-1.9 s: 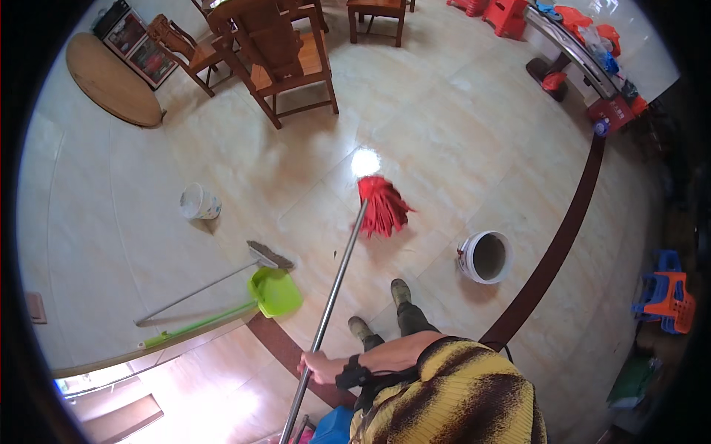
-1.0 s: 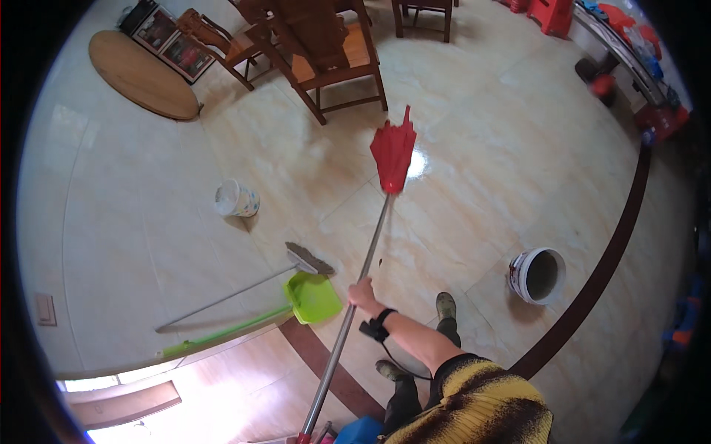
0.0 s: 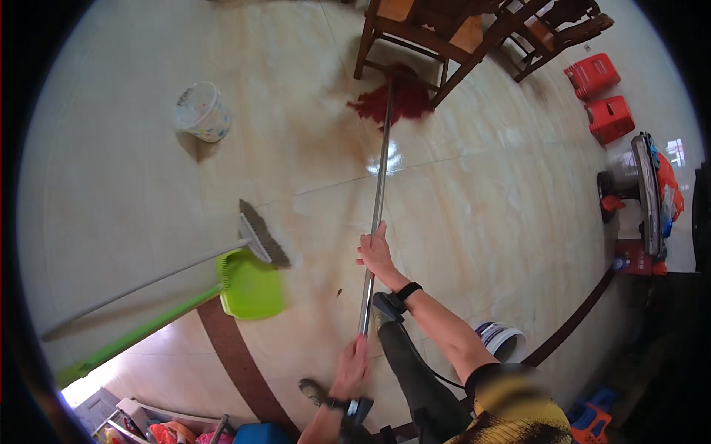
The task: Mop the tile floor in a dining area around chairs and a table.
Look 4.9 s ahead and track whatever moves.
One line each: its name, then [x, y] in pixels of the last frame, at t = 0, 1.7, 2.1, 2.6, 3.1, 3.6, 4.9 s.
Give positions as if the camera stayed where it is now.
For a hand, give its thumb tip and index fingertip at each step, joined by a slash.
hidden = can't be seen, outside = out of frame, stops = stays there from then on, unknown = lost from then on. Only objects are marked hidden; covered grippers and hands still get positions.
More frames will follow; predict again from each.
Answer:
red strip mop with metal handle: [390, 107] [345, 207] [356, 99] [319, 190] [358, 295] [505, 158] [381, 394]
left hand: [366, 339]/[371, 354] outside [351, 374]/[356, 383] outside outside [309, 419]/[293, 409] unknown
right hand: [369, 234]/[389, 223] [299, 412]/[301, 420] [323, 229]/[330, 229] [296, 346]/[308, 342] [265, 420]/[266, 425] [422, 204]/[415, 217] [222, 407]/[222, 407]

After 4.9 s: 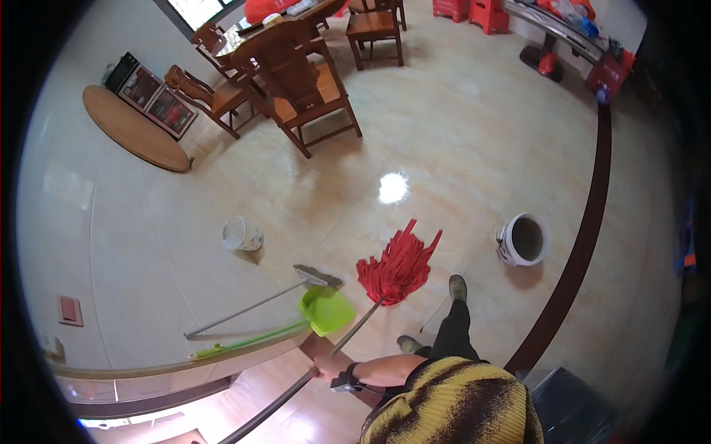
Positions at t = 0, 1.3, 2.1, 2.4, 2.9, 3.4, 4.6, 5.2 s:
red strip mop with metal handle: [386, 295] [401, 78] [455, 174] [409, 284] [439, 202] [469, 96] [405, 33] [421, 85]
left hand: outside [387, 190]/[385, 185] [356, 374]/[357, 374] outside [430, 373]/[422, 372] [427, 338]/[423, 337] [432, 105]/[428, 108] [439, 236]/[426, 239]
right hand: [311, 362]/[311, 363] [382, 143]/[385, 146] [424, 257]/[426, 255] [364, 364]/[365, 367] [382, 340]/[381, 341] [447, 196]/[448, 201] [423, 98]/[425, 100] [423, 188]/[431, 195]

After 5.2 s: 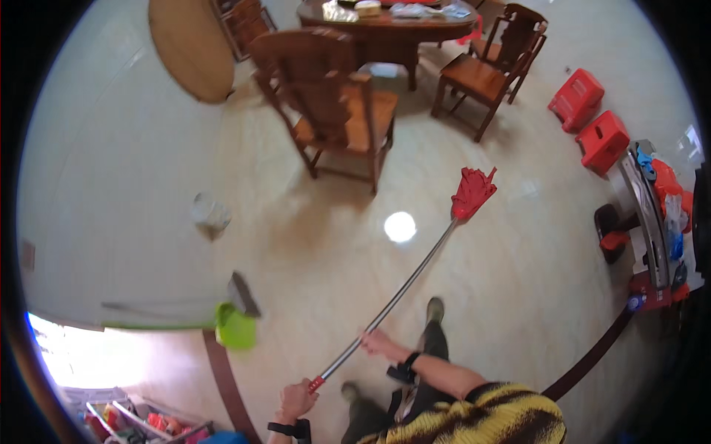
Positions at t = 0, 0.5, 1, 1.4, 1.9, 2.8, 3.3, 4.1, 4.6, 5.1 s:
red strip mop with metal handle: [457, 219] [305, 368] [385, 344] [511, 360] [441, 412] [258, 403] [405, 376] [442, 392] [279, 366] [319, 418]
right hand: [359, 333]/[363, 341] [255, 413]/[253, 416] [320, 374]/[319, 378] [451, 363]/[450, 366] [373, 386]/[370, 388] [187, 417]/[186, 418] [347, 376]/[342, 378] [374, 376]/[391, 378] [192, 355]/[191, 355] [233, 373]/[232, 376]

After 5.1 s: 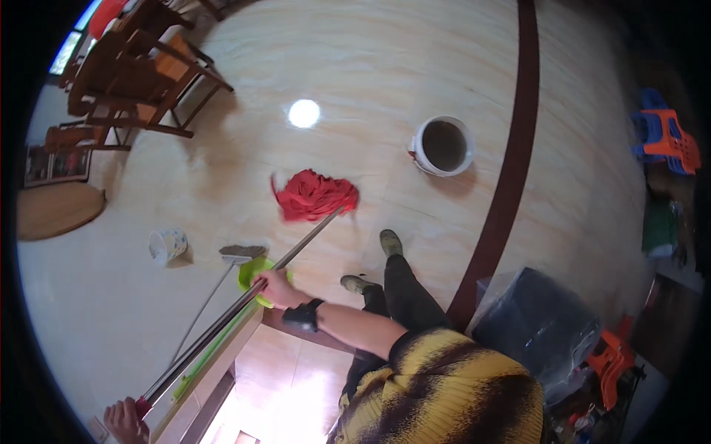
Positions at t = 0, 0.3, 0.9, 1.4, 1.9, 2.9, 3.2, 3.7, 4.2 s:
red strip mop with metal handle: [338, 209] [439, 206] [506, 162] [533, 83] [550, 146] [412, 301] [366, 264] [467, 255] [543, 320]
left hand: [136, 411]/[135, 407] [193, 354]/[188, 350] [307, 323]/[306, 324] [238, 250]/[238, 251] [548, 28]/[558, 26] [135, 380]/[134, 373] [87, 354]/[83, 337] [227, 364]/[224, 361] [504, 399]/[505, 395]
right hand: [257, 275]/[257, 277] [356, 246]/[356, 247] [435, 212]/[442, 215] [429, 117]/[429, 119] [489, 108]/[488, 112] [323, 257]/[317, 257] [256, 248]/[254, 250] [375, 253]/[379, 257] [497, 264]/[493, 267]

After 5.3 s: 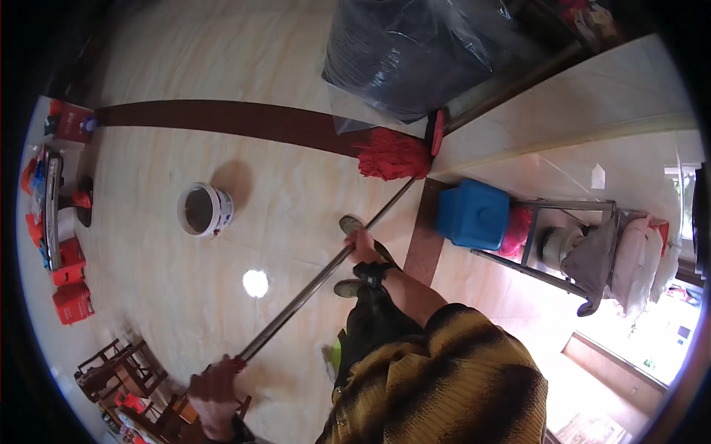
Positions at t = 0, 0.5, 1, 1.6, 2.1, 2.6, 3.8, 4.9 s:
red strip mop with metal handle: [416, 174] [447, 176] [473, 252] [456, 341] [451, 230] [307, 175] [237, 427] [272, 391]
left hand: [224, 364]/[222, 359] [204, 306]/[202, 290] [296, 204]/[316, 191] [394, 278]/[397, 281] [128, 296]/[147, 268] outside/[184, 435] outside [520, 386]/[531, 387]
right hand: [357, 223]/[361, 229] [371, 201]/[371, 203] [402, 236]/[404, 238] [406, 301]/[406, 303] [356, 224]/[357, 225] [281, 265]/[281, 266] [318, 434]/[321, 431] [356, 338]/[356, 338]

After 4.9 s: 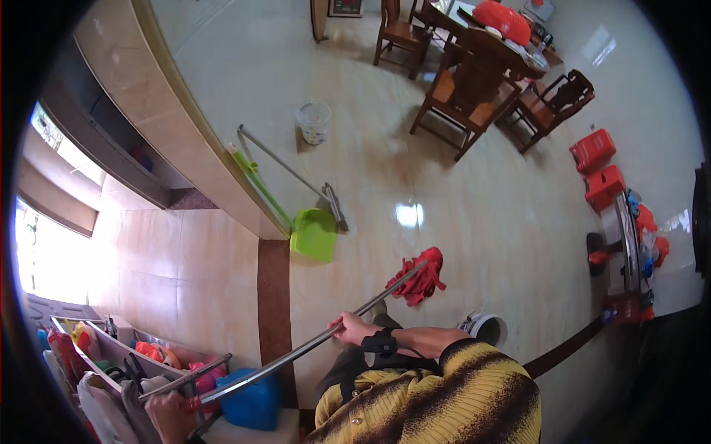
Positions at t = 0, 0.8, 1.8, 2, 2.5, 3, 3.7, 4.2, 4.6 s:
red strip mop with metal handle: [419, 268] [397, 63] [372, 179] [369, 169] [368, 66] [343, 66] [349, 163] [392, 93] [419, 50]
left hand: [193, 403]/[181, 404] [341, 234]/[333, 237] [303, 388]/[294, 389] [304, 365]/[299, 372] [359, 251]/[357, 258] [350, 166]/[344, 168] [304, 355]/[298, 356] [329, 268]/[324, 275] [381, 170]/[374, 177]
right hand: [337, 318]/[336, 319] [372, 135]/[372, 142] [340, 263]/[342, 268] [344, 261]/[348, 263] [361, 133]/[363, 134] [340, 134]/[342, 137] [324, 258]/[326, 263] [359, 163]/[364, 163] [400, 105]/[401, 107]

